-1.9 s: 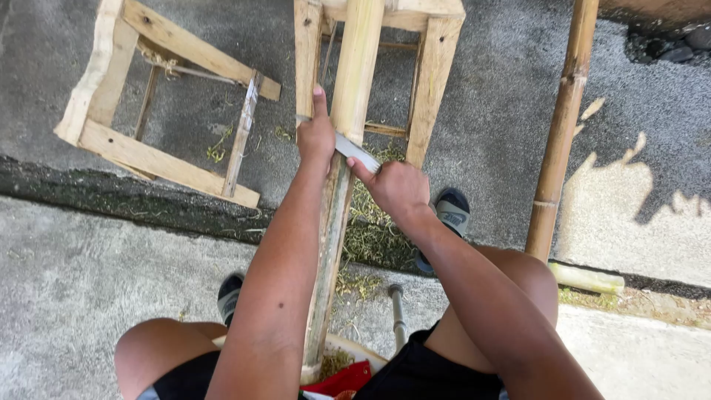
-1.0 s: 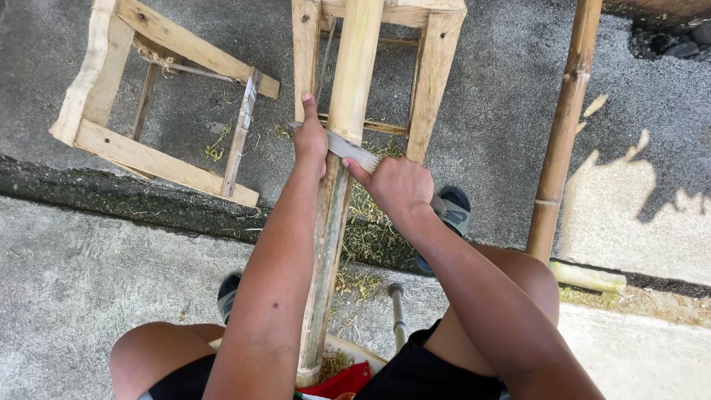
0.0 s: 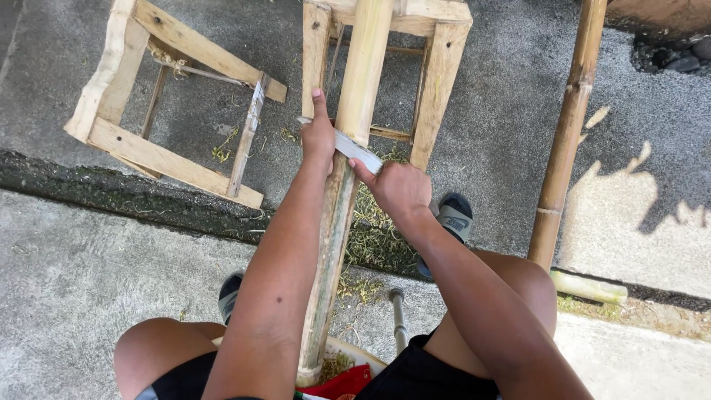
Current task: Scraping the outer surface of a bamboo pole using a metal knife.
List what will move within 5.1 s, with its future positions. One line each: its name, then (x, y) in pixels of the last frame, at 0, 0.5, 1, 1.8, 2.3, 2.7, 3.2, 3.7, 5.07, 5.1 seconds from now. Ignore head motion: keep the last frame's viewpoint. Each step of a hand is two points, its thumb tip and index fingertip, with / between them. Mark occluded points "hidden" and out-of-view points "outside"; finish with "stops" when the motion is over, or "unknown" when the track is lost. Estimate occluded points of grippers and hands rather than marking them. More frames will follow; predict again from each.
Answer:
pale green bamboo pole: (352, 133) (348, 140) (358, 133) (357, 131) (358, 124) (353, 139) (352, 141) (351, 139) (354, 148) (354, 147)
metal knife: (360, 154) (360, 161) (360, 153) (364, 153) (372, 146) (363, 116) (399, 110) (373, 139) (418, 163) (419, 162)
left hand: (315, 91)/(324, 119) (310, 109)/(325, 130) (333, 77)/(333, 117) (331, 83)/(334, 120) (332, 82)/(341, 111) (320, 102)/(345, 114) (377, 156)/(340, 151) (363, 222)/(333, 218) (373, 170)/(351, 147) (374, 170)/(352, 147)
right hand: (351, 164)/(387, 189) (353, 174)/(396, 198) (355, 161)/(383, 195) (357, 162)/(387, 195) (363, 158)/(401, 183) (378, 142)/(400, 176) (396, 146)/(410, 167) (382, 167)/(401, 178) (400, 158)/(405, 176) (400, 157)/(405, 175)

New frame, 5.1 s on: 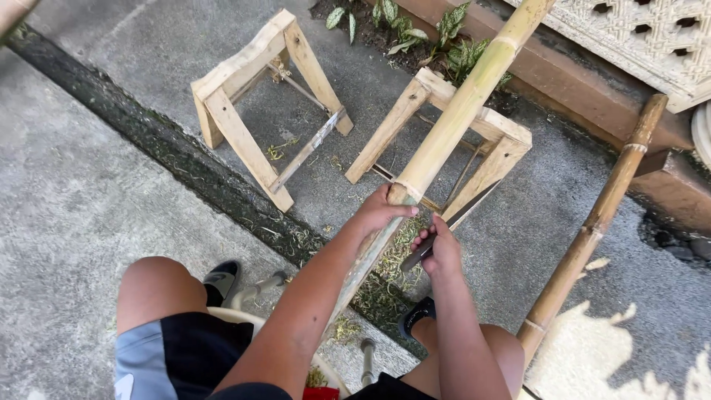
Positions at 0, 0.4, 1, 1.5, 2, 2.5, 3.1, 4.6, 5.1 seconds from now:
pale green bamboo pole: (407, 189) (412, 191) (410, 191) (398, 194) (392, 193) (385, 197) (388, 196) stops
metal knife: (449, 224) (443, 215) (437, 216) (398, 211) (406, 209) (405, 206) (407, 209) (406, 213) (402, 212)
left hand: (417, 212)/(402, 189) (419, 219)/(392, 188) (380, 267)/(357, 229) (354, 293)/(331, 260) (361, 289)/(344, 279) (344, 317)/(330, 264) (342, 311)/(333, 264) (350, 308)/(336, 261) (349, 308)/(335, 262)
right hand: (436, 214)/(434, 229) (428, 214)/(424, 229) (416, 218)/(424, 239) (397, 238)/(419, 250) (410, 223)/(441, 220) (405, 216)/(444, 214) (408, 220)/(450, 225) (409, 226)/(452, 221) (402, 225)/(441, 221)

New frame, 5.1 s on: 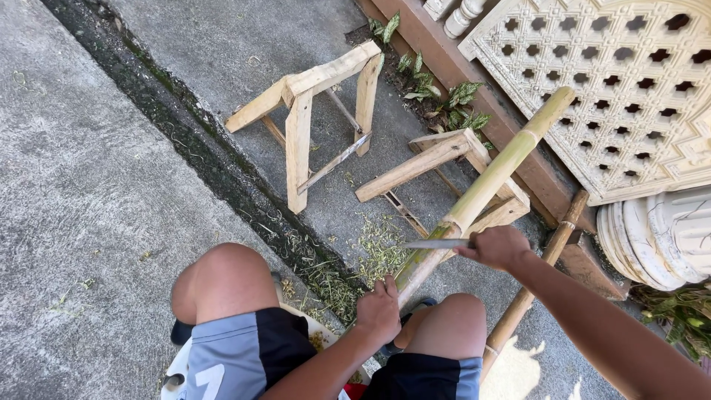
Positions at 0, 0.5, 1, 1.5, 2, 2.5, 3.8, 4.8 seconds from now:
pale green bamboo pole: (452, 227) (452, 224) (452, 222) (453, 223) (452, 223) (448, 228) (434, 223) (444, 221)
metal knife: (453, 243) (450, 242) (462, 232) (476, 216) (459, 227) (481, 239) (490, 240) (489, 240)
left hand: (392, 319)/(382, 275) (391, 319)/(383, 275) (390, 319)/(384, 274) (391, 318)/(384, 273) (403, 310)/(382, 273) (402, 273)/(389, 259) (426, 213)/(423, 220) (436, 213)/(429, 215)
right hand: (457, 255)/(483, 257) (456, 252)/(487, 251) (466, 243)/(492, 247) (478, 227)/(509, 236) (444, 246)/(450, 254) (464, 241)/(461, 252) (474, 241)/(471, 248) (471, 241)/(470, 248)

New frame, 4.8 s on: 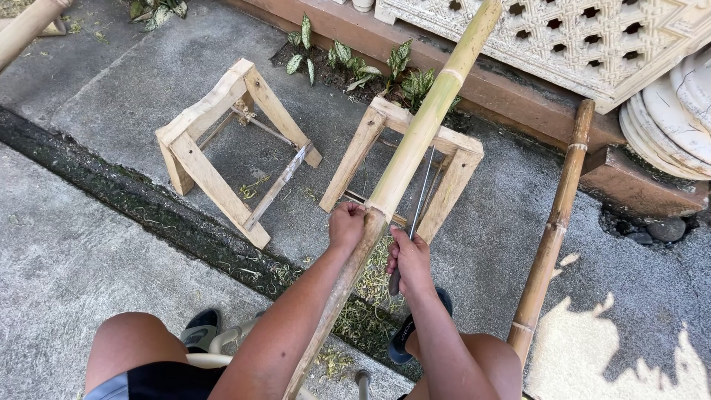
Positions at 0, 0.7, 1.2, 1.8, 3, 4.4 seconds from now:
left hand: (363, 207)/(360, 211) (372, 216)/(357, 214) (366, 211)/(361, 219) (372, 215)/(366, 216) (379, 246)/(367, 213) (380, 245)/(372, 212)

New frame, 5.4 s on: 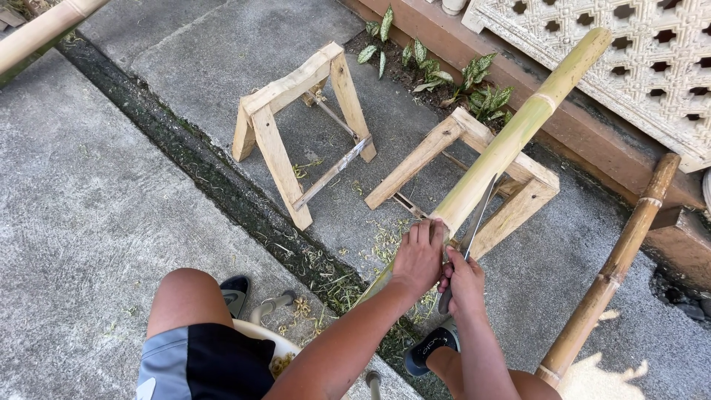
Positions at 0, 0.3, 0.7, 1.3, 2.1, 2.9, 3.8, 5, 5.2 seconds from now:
pale green bamboo pole: (443, 223) (444, 224) (443, 223) (442, 226) (439, 226) (442, 222) (428, 221) stops
metal knife: (472, 239) (473, 238) (471, 239) (482, 239) (464, 247) (443, 241) (431, 238) stops
left hand: (434, 254)/(433, 219) (436, 252)/(430, 219) (436, 251)/(428, 218) (427, 261)/(429, 221) (422, 276)/(393, 260) (387, 319)/(365, 288) (423, 188)/(417, 211) (409, 180)/(406, 209) (408, 180)/(408, 210)
right hand: (450, 249)/(450, 259) (451, 249)/(449, 257) (449, 247)/(451, 258) (461, 246)/(462, 257) (450, 245)/(445, 258) (448, 272)/(448, 273) (422, 237)/(434, 263) stops

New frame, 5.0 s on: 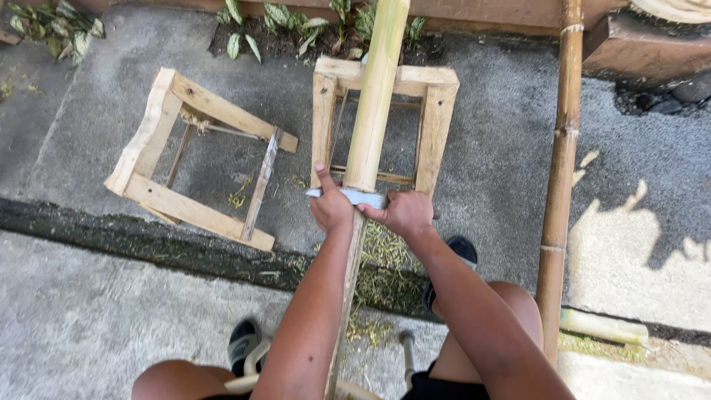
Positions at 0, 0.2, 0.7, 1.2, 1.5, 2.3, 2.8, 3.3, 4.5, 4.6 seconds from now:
metal knife: (370, 200) (373, 201) (370, 201) (363, 198) (361, 197) (364, 199) (360, 194) (359, 191) (363, 197) (364, 196)
left hand: (318, 165)/(339, 189) (316, 166)/(342, 189) (319, 160)/(346, 187) (324, 165)/(344, 175) (332, 162)/(346, 178) (338, 163)/(345, 177) (333, 164)/(344, 173) (331, 164)/(346, 177) (324, 157)/(349, 179) (324, 157)/(350, 181)
right hand: (357, 209)/(393, 214) (358, 212)/(394, 219) (357, 210)/(390, 220) (350, 206)/(383, 216) (349, 205)/(381, 214) (350, 205)/(382, 212) (351, 199)/(381, 214) (347, 200)/(377, 210) (349, 210)/(388, 215) (350, 205)/(387, 209)

